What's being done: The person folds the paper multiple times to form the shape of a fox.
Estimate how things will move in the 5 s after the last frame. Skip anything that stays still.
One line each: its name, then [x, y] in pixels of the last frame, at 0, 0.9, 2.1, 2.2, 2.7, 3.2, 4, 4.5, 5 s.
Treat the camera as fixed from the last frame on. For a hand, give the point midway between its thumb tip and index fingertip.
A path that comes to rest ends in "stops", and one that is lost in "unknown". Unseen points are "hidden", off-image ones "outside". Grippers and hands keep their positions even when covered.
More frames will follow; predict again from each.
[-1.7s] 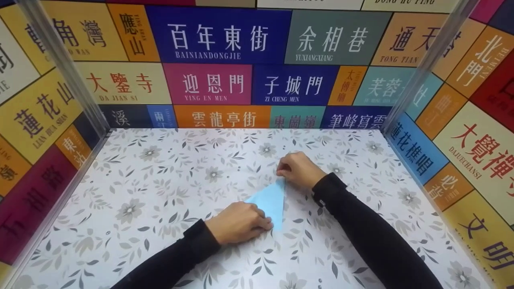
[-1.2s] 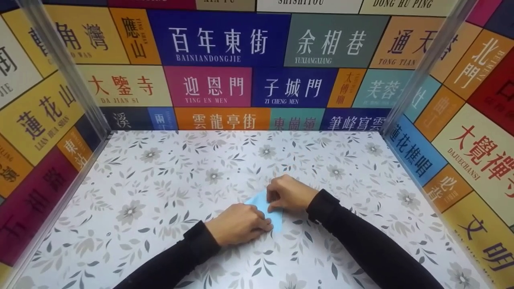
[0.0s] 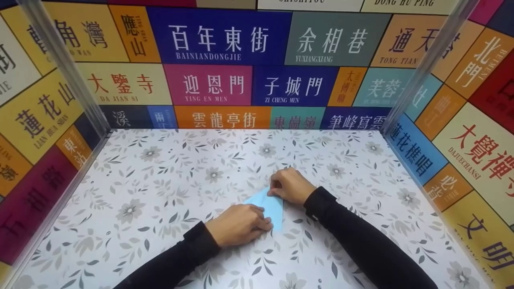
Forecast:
left hand: [274, 226] [274, 226] [275, 225] [275, 224] [275, 225] [274, 226] [270, 221] [260, 199] [260, 200]
right hand: [275, 188] [272, 185] [293, 170] [294, 170] [291, 169] [273, 197] stops

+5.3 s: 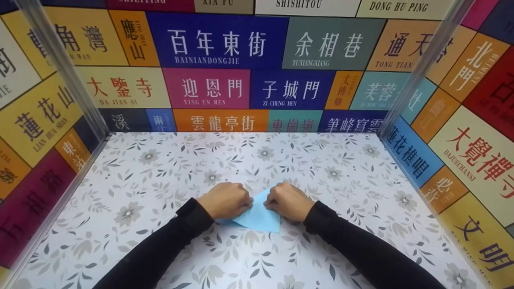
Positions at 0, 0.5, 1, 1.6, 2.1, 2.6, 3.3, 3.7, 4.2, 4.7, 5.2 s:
left hand: [253, 204] [248, 205] [244, 206] [237, 210] [232, 212] [231, 212] [227, 212] [224, 213] [228, 209] [243, 209] [254, 212]

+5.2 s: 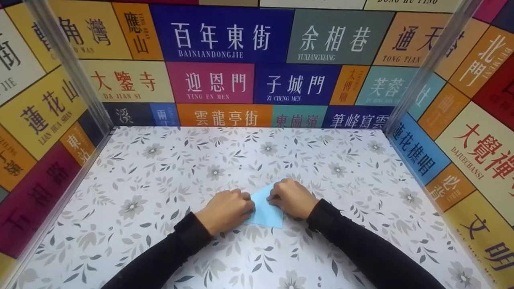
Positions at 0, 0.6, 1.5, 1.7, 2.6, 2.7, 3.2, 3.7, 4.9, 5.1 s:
right hand: [275, 197] [275, 198] [274, 204] [274, 203] [267, 216] [266, 220] stops

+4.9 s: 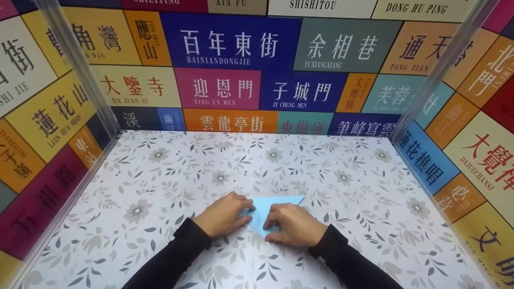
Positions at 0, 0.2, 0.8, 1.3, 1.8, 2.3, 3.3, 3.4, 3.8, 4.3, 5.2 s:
left hand: [258, 209] [258, 210] [259, 212] [263, 223] [262, 221] [264, 222] [263, 211] [262, 210] stops
right hand: [270, 230] [271, 229] [272, 225] [272, 224] [272, 223] [271, 224] [275, 209] [275, 207] [273, 201] stops

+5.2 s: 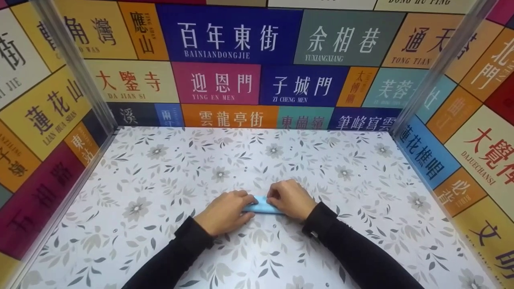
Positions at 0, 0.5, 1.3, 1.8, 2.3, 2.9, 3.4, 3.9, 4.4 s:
right hand: [273, 196] [272, 194] [272, 207] [273, 201] [271, 193] stops

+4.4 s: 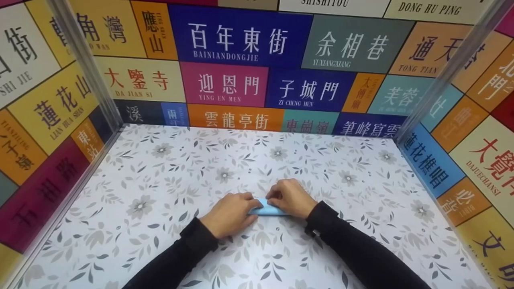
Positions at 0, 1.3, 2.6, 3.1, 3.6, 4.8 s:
right hand: [272, 196] [272, 196] [272, 204] [273, 208] stops

